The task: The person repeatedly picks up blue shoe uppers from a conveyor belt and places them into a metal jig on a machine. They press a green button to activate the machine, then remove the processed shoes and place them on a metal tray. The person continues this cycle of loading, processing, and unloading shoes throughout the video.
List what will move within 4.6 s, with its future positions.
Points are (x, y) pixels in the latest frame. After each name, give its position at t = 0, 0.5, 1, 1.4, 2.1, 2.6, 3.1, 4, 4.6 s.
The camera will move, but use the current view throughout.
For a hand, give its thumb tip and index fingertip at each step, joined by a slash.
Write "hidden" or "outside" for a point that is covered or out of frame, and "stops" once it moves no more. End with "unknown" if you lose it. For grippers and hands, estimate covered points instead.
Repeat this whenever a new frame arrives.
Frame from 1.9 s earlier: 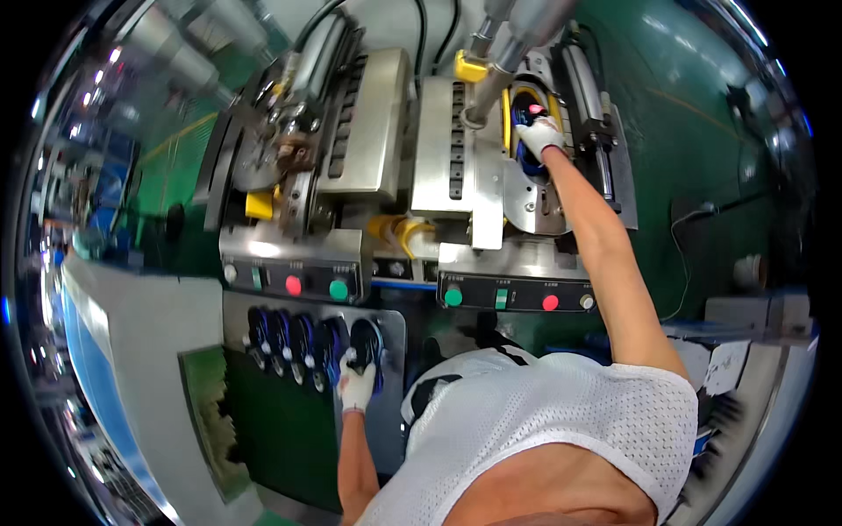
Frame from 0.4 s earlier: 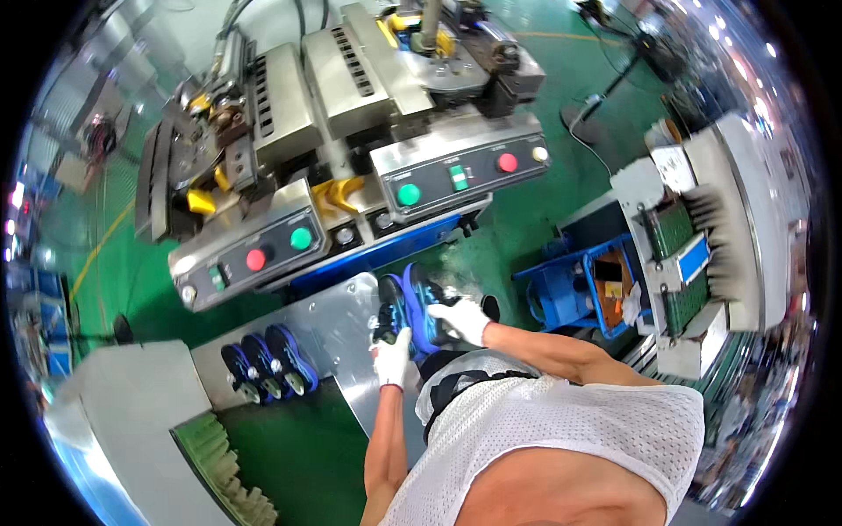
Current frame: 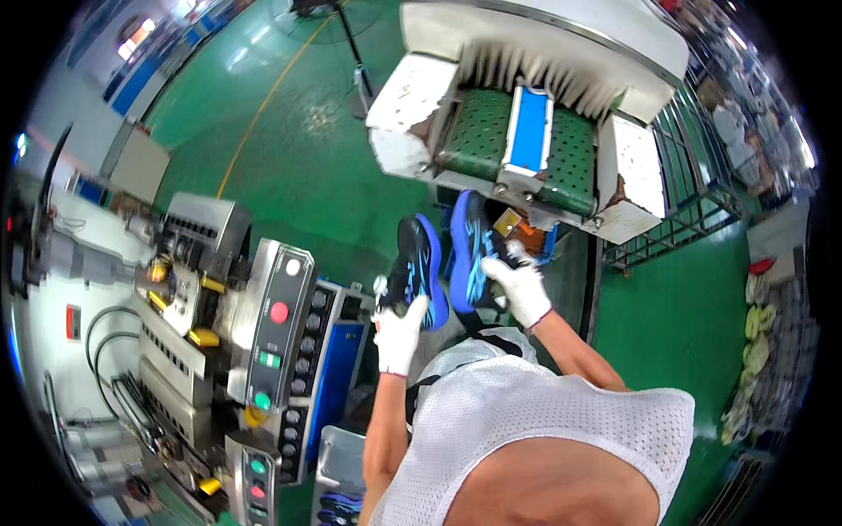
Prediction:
black and blue sneaker: (416, 270) (495, 70) stops
black and blue sneaker: (474, 252) (573, 114) (578, 94) stops
black and blue sneaker: hidden hidden hidden hidden outside outside (386, 507) (243, 408) (187, 448)
black and blue sneaker: hidden hidden hidden hidden hidden hidden (179, 463) (170, 418) (236, 501)
left hand: (425, 299)/(388, 298) (503, 87)/(476, 70) (385, 367)/(383, 368) (421, 502)/(420, 506) outside outside (396, 507)/(375, 510) (181, 415)/(175, 426) (252, 498)/(241, 505)
right hand: (486, 262)/(492, 252) (566, 107)/(591, 102) (404, 272)/(394, 259) (374, 403)/(360, 392) (347, 486)/(327, 489) (349, 496)/(327, 494) (394, 495)/(376, 502) (260, 414)/(252, 406) (184, 445)/(183, 440)

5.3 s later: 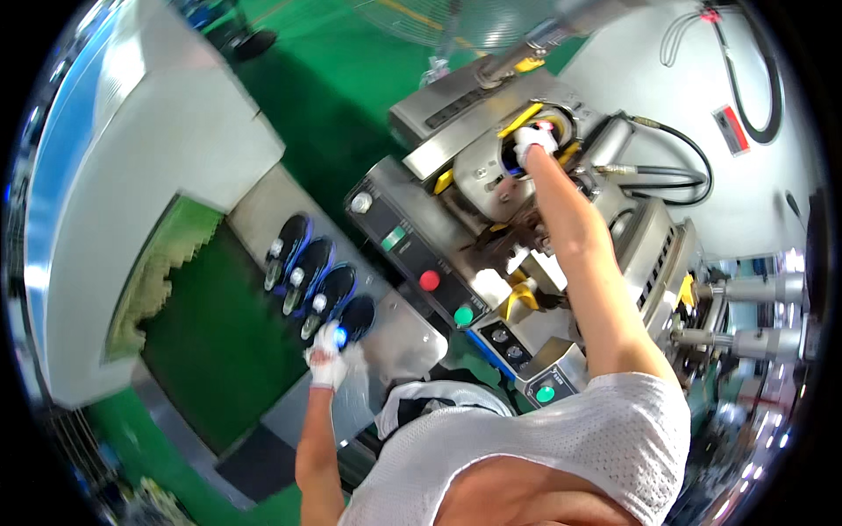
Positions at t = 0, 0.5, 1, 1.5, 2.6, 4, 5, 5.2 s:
black and blue sneaker: (328, 300) (328, 300) (328, 296) (351, 335) outside hidden hidden hidden
black and blue sneaker: (350, 323) (348, 323) (346, 324) (376, 354) outside hidden hidden hidden
black and blue sneaker: hidden hidden hidden hidden hidden (142, 338) (177, 340) (208, 362)
left hand: (349, 352)/(331, 330) (360, 338)/(344, 318) (340, 321)/(327, 291) (345, 356)/(335, 333) outside/(590, 525) (211, 349)/(195, 339) (173, 343)/(167, 341) (218, 362)/(211, 356)
right hand: (506, 133)/(513, 131) (442, 293)/(460, 253) (339, 329)/(371, 315) (375, 362)/(390, 357) outside (362, 369)/(377, 342) (303, 275)/(321, 251) (295, 328)/(312, 290)

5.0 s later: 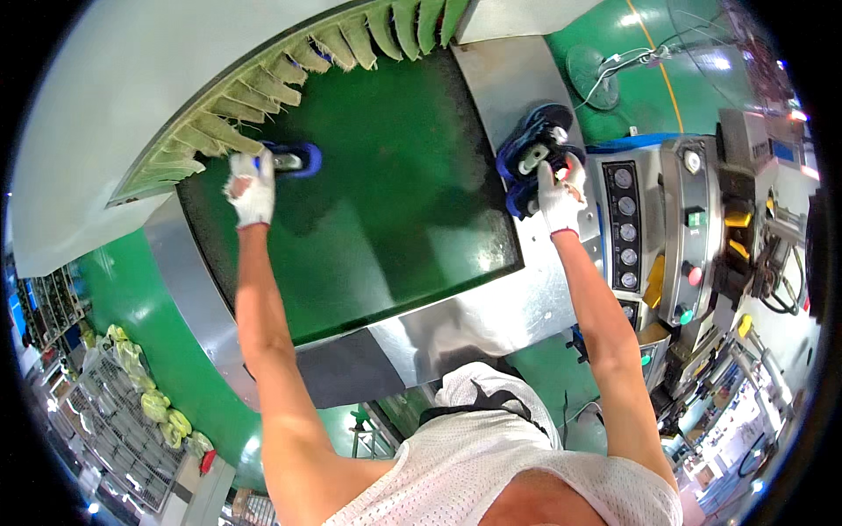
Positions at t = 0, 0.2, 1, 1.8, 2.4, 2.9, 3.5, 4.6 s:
black and blue sneaker: (542, 181) (542, 181) (542, 181) (542, 181) (542, 181) (542, 181) (544, 159) (570, 446)
black and blue sneaker: hidden hidden (717, 400) (712, 354) (610, 330) (582, 283) (566, 280) (559, 480)
black and blue sneaker: (280, 160) (348, 214) (656, 428) (665, 431) (700, 325) (715, 359) hidden hidden
left hand: (263, 162)/(249, 157) (346, 216)/(338, 203) (696, 396)/(711, 383) (709, 343)/(711, 321) (581, 330)/(578, 297) (559, 299)/(553, 271) (533, 185)/(526, 147) (569, 443)/(582, 432)
right hand: (543, 166)/(572, 154) (525, 224)/(560, 192) (636, 427)/(644, 408) (646, 433)/(646, 426) (698, 311)/(693, 316) (665, 341)/(687, 339) (542, 284)/(563, 289) (545, 473)/(539, 464)

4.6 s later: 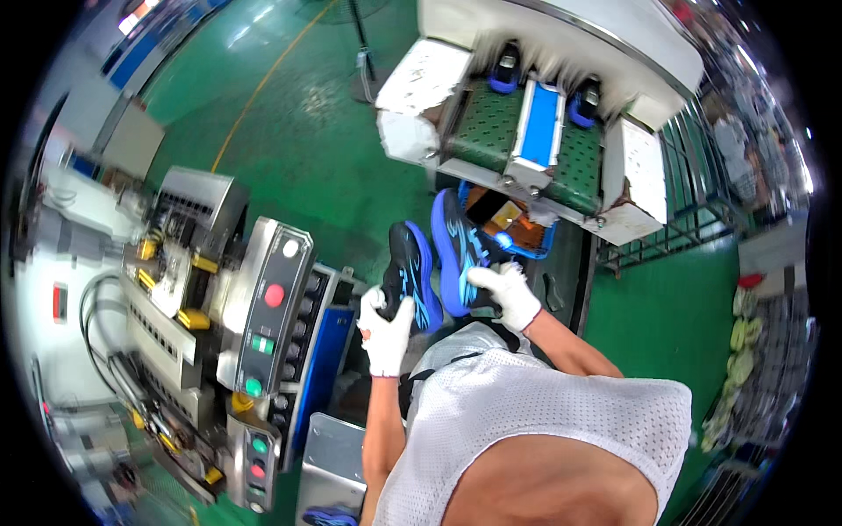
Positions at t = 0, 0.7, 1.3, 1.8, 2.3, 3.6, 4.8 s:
black and blue sneaker: (412, 274) (491, 91) hidden hidden hidden hidden hidden
black and blue sneaker: (460, 252) (578, 141) hidden hidden hidden hidden hidden
black and blue sneaker: hidden hidden (173, 416) hidden hidden (176, 409) (360, 453)
black and blue sneaker: hidden hidden outside outside outside (172, 410) (182, 388)
left hand: (411, 300)/(385, 288) (494, 123)/(475, 107) (386, 501)/(388, 502) outside outside (171, 407)/(161, 417) (375, 441)/(368, 458)
right hand: (472, 275)/(473, 271) (576, 137)/(602, 123) (374, 352)/(356, 338) (388, 360)/(373, 343) (378, 374)/(366, 374) (221, 404)/(217, 389) (179, 378)/(176, 370)

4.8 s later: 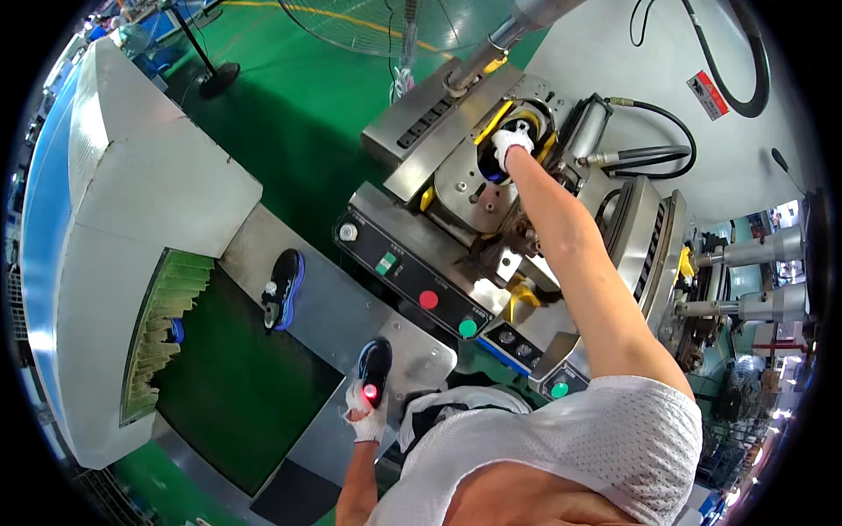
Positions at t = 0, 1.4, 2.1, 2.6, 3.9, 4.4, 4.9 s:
black and blue sneaker: (282, 289) (295, 277) (344, 344) stops
black and blue sneaker: (372, 371) (377, 365) (392, 355) (405, 355) (376, 357) stops
black and blue sneaker: hidden hidden hidden hidden (659, 380) (643, 309) (643, 301)
black and blue sneaker: hidden hidden hidden hidden (518, 429) (593, 449) (615, 432)
left hand: (385, 393)/(363, 377) (305, 293)/(288, 272) (176, 329)/(170, 323) (140, 360)/(138, 364) (512, 456)/(533, 446) (639, 311)/(631, 283) (640, 293)/(630, 268)
right hand: (508, 139)/(514, 137) (367, 375)/(389, 362) (393, 366)/(406, 356) (409, 371)/(421, 354) (490, 442)/(503, 425) (577, 464)/(565, 469) (595, 448)/(599, 436)

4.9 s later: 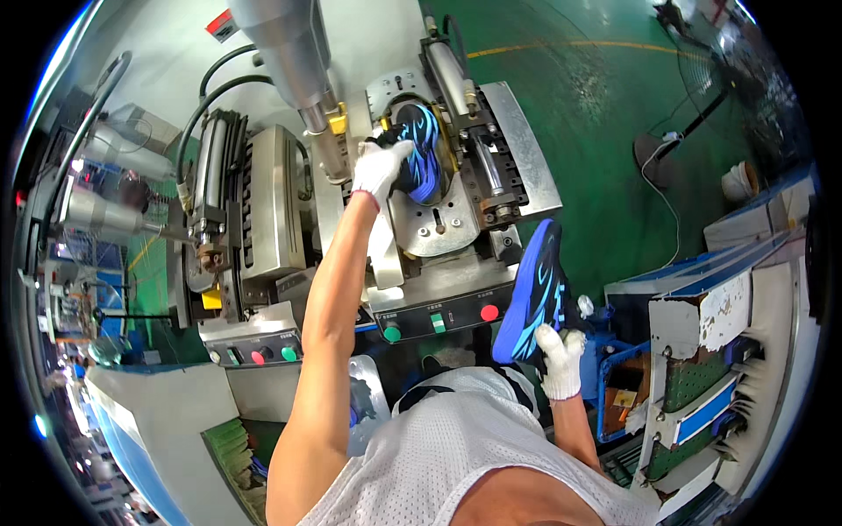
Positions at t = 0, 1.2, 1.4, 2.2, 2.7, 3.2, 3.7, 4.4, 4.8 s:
black and blue sneaker: (336, 394) (336, 394) (335, 396) (380, 385) (562, 383) (709, 354) (696, 377) hidden hidden
black and blue sneaker: (416, 153) (356, 383) (345, 398) (385, 400) (601, 433) (696, 423) (693, 443) hidden hidden
black and blue sneaker: (537, 295) (382, 194) hidden hidden hidden hidden hidden hidden hidden
left hand: (404, 151)/(382, 146) (380, 390)/(356, 382) (353, 405)/(327, 397) (391, 407)/(376, 399) (538, 410)/(520, 368) (696, 370)/(702, 337) (433, 393)/(429, 388) (265, 459)/(259, 464) (278, 458)/(272, 463)
right hand: (535, 331)/(546, 305) (402, 324)/(380, 291) (403, 348)/(380, 315) (405, 400)/(411, 388) (585, 438)/(591, 432) (699, 417)/(707, 428) (543, 359)/(547, 342) (422, 364)/(428, 347) (427, 373)/(430, 358)

